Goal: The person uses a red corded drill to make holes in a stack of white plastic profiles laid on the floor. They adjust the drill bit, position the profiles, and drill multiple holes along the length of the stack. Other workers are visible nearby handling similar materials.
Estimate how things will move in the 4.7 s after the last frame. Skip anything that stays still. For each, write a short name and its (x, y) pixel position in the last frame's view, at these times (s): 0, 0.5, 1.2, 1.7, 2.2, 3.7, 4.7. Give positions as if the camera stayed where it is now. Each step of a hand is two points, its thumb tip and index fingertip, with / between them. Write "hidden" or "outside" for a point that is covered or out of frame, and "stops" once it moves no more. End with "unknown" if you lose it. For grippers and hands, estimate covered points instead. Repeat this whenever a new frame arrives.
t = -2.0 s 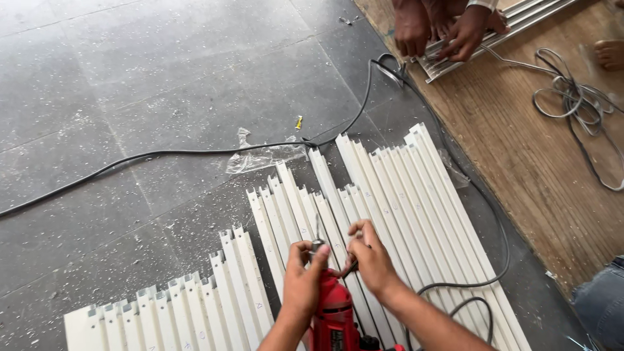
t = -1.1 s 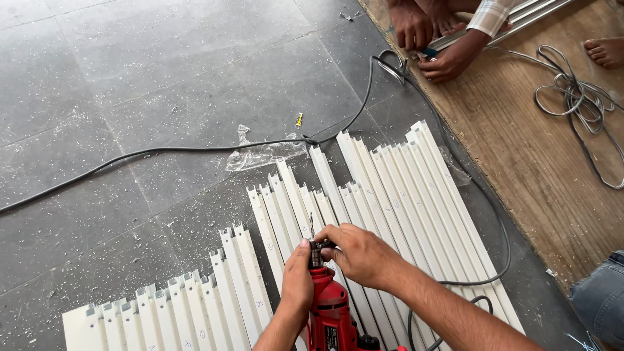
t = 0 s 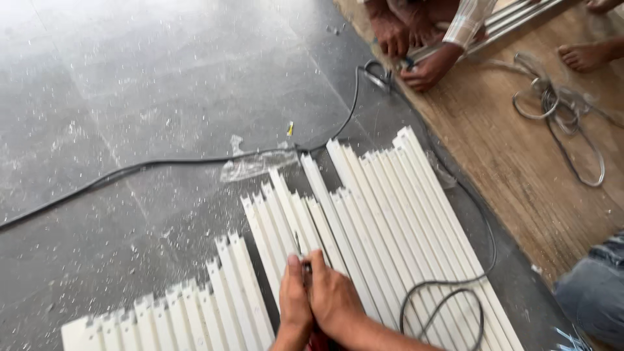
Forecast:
red corded drill: (318, 337) (321, 324) (326, 325) (323, 322) (329, 327) (322, 326) (351, 195)
metal chuck key: (307, 266) (328, 253) (307, 263) (312, 265) (315, 265) (404, 231) (480, 209)
left hand: (290, 257)/(314, 269) (293, 260)/(303, 264) (289, 259)/(310, 263) (290, 257)/(311, 262) (297, 258)/(316, 263) (274, 248)/(293, 257) (289, 228)/(254, 198)
right hand: (303, 268)/(310, 265) (328, 258)/(321, 247) (319, 262)/(316, 264) (318, 263)/(317, 265) (323, 262)/(318, 263) (406, 241)/(403, 242) (376, 224)/(349, 176)

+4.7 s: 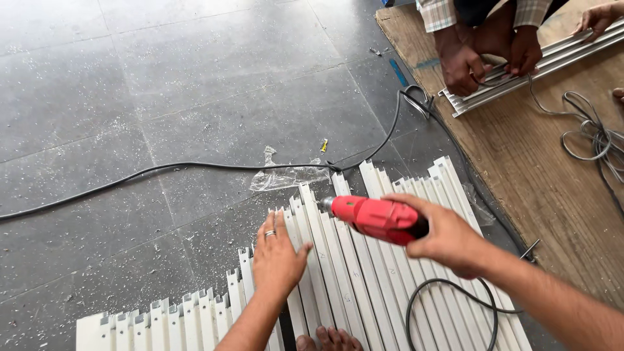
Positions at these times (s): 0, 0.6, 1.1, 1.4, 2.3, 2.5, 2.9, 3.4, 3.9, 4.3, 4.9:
red corded drill: (385, 219) (360, 189) (324, 176) (322, 172) (320, 173) (315, 173) (316, 174) (317, 174) (322, 162) (374, 183) (365, 203)
left hand: (312, 242)/(279, 208) (319, 250)/(303, 212) stops
right hand: (411, 254)/(384, 199) (371, 209)/(356, 174) (338, 201)/(331, 163) (336, 197)/(330, 161) (328, 194)/(326, 163) (330, 197)/(320, 163) (334, 196)/(320, 160) (337, 196)/(320, 161) (342, 184)/(324, 152) (385, 205)/(370, 164) (381, 228)/(365, 189)

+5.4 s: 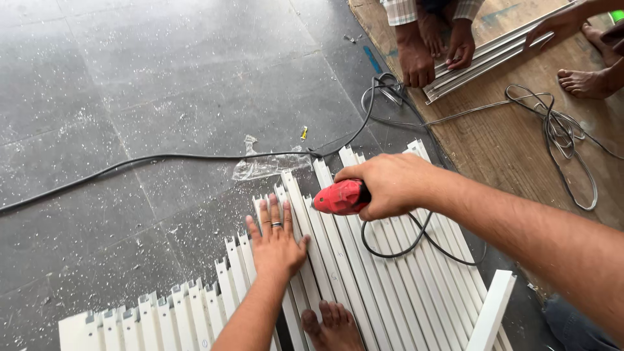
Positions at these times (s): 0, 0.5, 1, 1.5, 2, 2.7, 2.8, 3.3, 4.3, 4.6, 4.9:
red corded drill: (343, 197) (336, 200) (338, 200) (334, 204) (334, 204) (343, 190) (357, 190) (378, 197) (363, 208) stops
left hand: (309, 234)/(286, 200) (321, 250)/(288, 208) (320, 251)/(286, 208) (320, 253)/(287, 210) (320, 253)/(286, 210) (322, 253)/(288, 208) (322, 253)/(288, 207) (324, 250)/(289, 206) stops
right hand: (369, 218)/(340, 185) (362, 213)/(329, 188) (364, 215)/(333, 187) (360, 215)/(328, 190) (360, 215)/(326, 192) (379, 208)/(340, 184) (384, 207)/(350, 173) (399, 220)/(375, 180) (393, 215)/(345, 204) (392, 215)/(347, 208) (397, 215)/(354, 213)

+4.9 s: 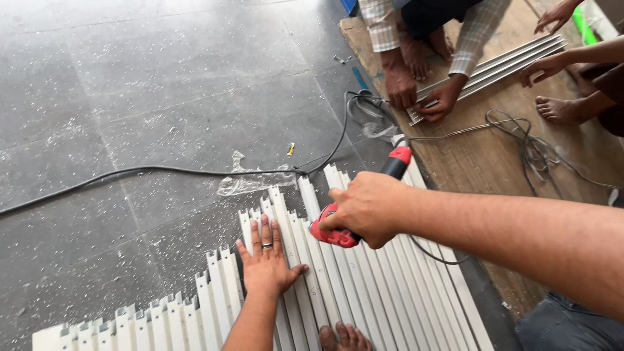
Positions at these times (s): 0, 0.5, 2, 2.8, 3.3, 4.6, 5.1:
red corded drill: (339, 228) (353, 223) (340, 177) (337, 172) (318, 183) (423, 300) (437, 309)
left hand: (308, 268)/(272, 221) (305, 271)/(269, 225) (304, 266)/(267, 224) (344, 126)/(337, 102) (322, 149)/(313, 123) (294, 272)/(276, 218) (294, 268)/(274, 218)
right hand: (373, 233)/(331, 231) (384, 233)/(344, 207) (357, 188)/(339, 156) (345, 180)/(351, 168) (337, 194)/(332, 182) (462, 317)/(430, 294) (507, 310)/(504, 317)

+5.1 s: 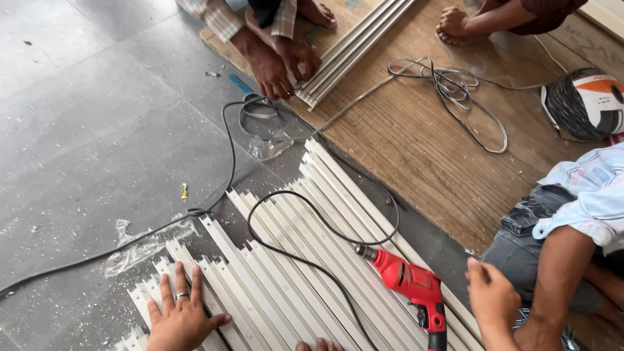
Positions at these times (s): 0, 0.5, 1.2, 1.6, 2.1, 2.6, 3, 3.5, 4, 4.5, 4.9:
metal chuck key: (477, 261) (349, 309) (323, 305) hidden hidden hidden (217, 242) (219, 240) hidden hidden hidden
left hand: (232, 314)/(195, 270) (223, 326)/(187, 274) (224, 347)/(188, 271) outside/(189, 276) outside/(188, 277) outside/(189, 281) (193, 319)/(188, 283) (199, 330)/(188, 293) (198, 330)/(193, 295) (197, 330)/(194, 295) (192, 316)/(187, 279)
right hand: (469, 263)/(471, 269) (343, 302)/(345, 298) (315, 307)/(315, 294) (225, 268)/(233, 248) (218, 255)/(229, 244) (221, 267)/(230, 246) (209, 247)/(212, 237) (207, 242)/(211, 239) (206, 244)/(209, 241) (204, 231)/(205, 233) (209, 238)/(218, 236)

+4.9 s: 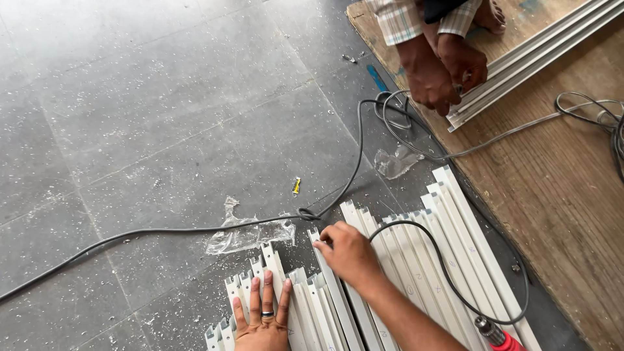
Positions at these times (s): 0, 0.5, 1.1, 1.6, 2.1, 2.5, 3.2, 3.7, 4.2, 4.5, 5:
red corded drill: (503, 341) (503, 341) (503, 341) (503, 341) (503, 341) (503, 341) (503, 341) outside outside outside outside
left hand: (280, 312)/(287, 275) (281, 309)/(285, 280) (292, 332)/(285, 281) (282, 322)/(287, 283) (286, 307)/(292, 277) (284, 295)/(284, 277) (273, 286)/(275, 273) (274, 278)/(276, 261) (275, 272)/(278, 253) (276, 272)/(280, 253) outside/(283, 267)
right hand: (317, 240)/(325, 239) (315, 236)/(322, 235) (324, 235)/(324, 234) (325, 233)/(323, 236) (332, 227)/(330, 226) (529, 214)/(530, 211) (532, 286)/(543, 276) outside/(553, 350) outside/(534, 340) outside/(559, 342) outside

